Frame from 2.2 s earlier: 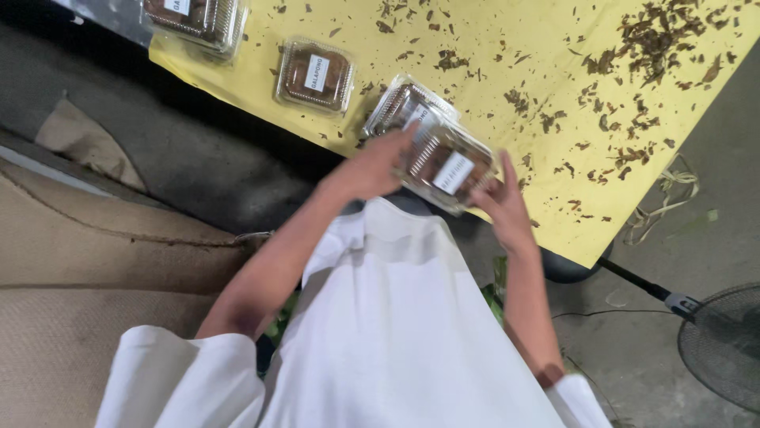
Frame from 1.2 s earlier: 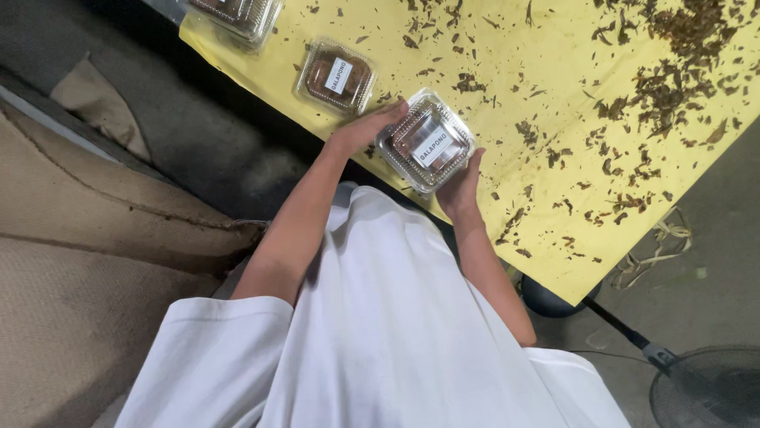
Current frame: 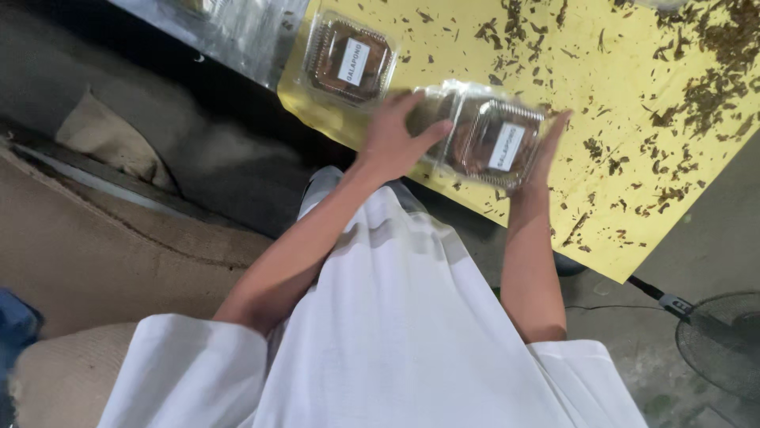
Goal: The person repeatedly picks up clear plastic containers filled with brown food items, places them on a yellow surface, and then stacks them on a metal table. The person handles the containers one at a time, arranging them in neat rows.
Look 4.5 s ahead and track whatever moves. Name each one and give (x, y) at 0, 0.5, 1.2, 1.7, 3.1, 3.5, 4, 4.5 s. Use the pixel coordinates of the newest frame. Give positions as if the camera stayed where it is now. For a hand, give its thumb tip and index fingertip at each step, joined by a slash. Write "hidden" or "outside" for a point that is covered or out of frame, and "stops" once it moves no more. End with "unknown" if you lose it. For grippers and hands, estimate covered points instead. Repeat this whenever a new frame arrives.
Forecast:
stack of clear labeled food containers: (449, 133) (449, 133) (465, 136) (483, 138) (454, 152) (463, 110) outside outside
clear labeled food container: (350, 59) (361, 67) (522, 153) (499, 133) (468, 163) (481, 125) outside outside
left hand: (438, 124)/(410, 91) (363, 63)/(328, 48) (486, 146)/(453, 108) (448, 116)/(429, 75) (431, 175)/(434, 153) (416, 138)/(386, 108) outside outside
right hand: (573, 114)/(510, 96) (638, 170)/(614, 132) (592, 138)/(564, 113) (592, 131)/(530, 101) (458, 90)/(437, 89) (503, 75)/(481, 64) outside outside

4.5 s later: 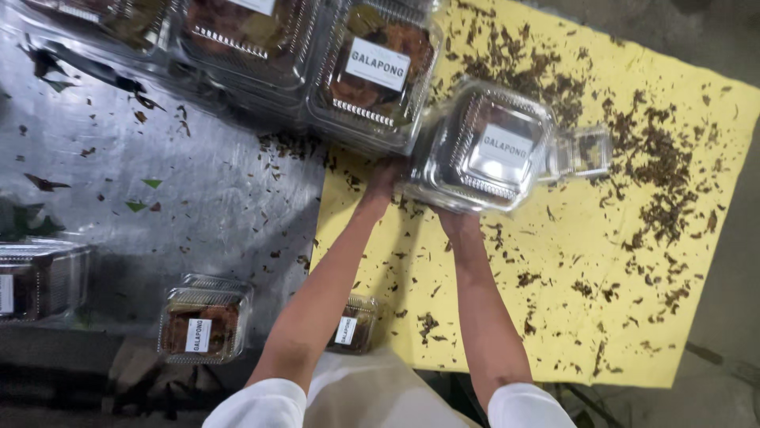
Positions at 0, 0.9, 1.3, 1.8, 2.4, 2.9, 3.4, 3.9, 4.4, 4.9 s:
stack of clear labeled food containers: (477, 152) (489, 121) (439, 149) stops
clear labeled food container: (499, 147) (514, 86) hidden hidden hidden hidden hidden hidden hidden hidden
clear labeled food container: (350, 327) (344, 325) (342, 324) (227, 353) (179, 343) (179, 343) hidden hidden hidden hidden
stack of clear labeled food containers: (202, 327) (202, 327) (202, 327) (202, 327) (202, 327) (202, 327) (202, 327) (204, 329) (215, 312) (213, 293)
stack of clear labeled food containers: (26, 285) (26, 285) (26, 285) (26, 285) (26, 285) (19, 299) (168, 368) (192, 334) (203, 314) (211, 321)
left hand: (408, 156)/(417, 154) (411, 169)/(370, 156) (333, 283)/(320, 280) (200, 325)/(192, 314) outside outside/(15, 256) (133, 383)/(156, 296) (135, 321)/(162, 271) (161, 296)/(186, 262) (164, 284)/(198, 254)
right hand: (472, 173)/(449, 163) (476, 137)/(440, 125) (392, 274)/(384, 272) (268, 315)/(282, 286) (99, 292)/(137, 251) (64, 272)/(126, 236) (248, 310)/(262, 283) (297, 289)/(261, 265) (299, 290)/(253, 268) (257, 318)/(252, 285)

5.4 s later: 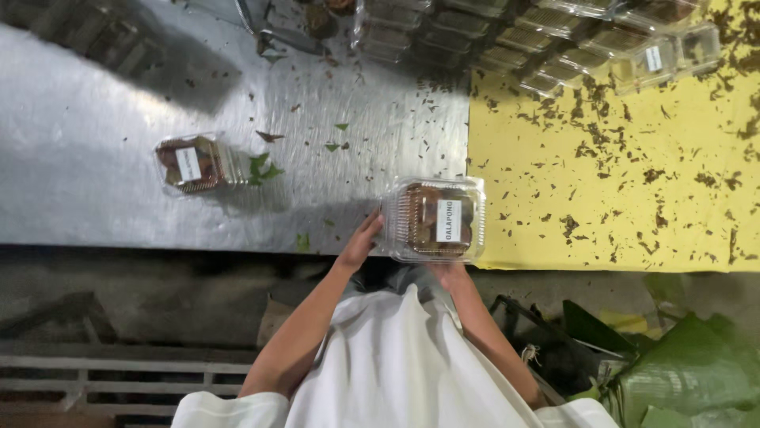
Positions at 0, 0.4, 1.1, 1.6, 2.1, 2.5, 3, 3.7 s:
stack of clear labeled food containers: (398, 224) (398, 195) (411, 122) (421, 85) stops
stack of clear labeled food containers: (439, 220) (445, 184) (462, 98) (490, 44) stops
short stack of clear labeled food containers: (192, 164) (192, 164) (192, 164) (192, 164) (192, 164) (211, 170) (388, 174) (378, 138)
left hand: (381, 215)/(383, 205) (385, 176)/(391, 170) (428, 68)/(439, 77) (383, 144)/(380, 145) (181, 234)/(194, 234) (222, 200)/(211, 194) (335, 233)/(335, 221) (6, 103)/(42, 106)
right hand: (444, 227)/(426, 224) (451, 192)/(434, 179) (413, 149)/(407, 142) (428, 119)/(419, 117) (351, 145)/(343, 148) (239, 183)/(271, 152) (428, 181)/(427, 175) (252, 142)/(241, 147)

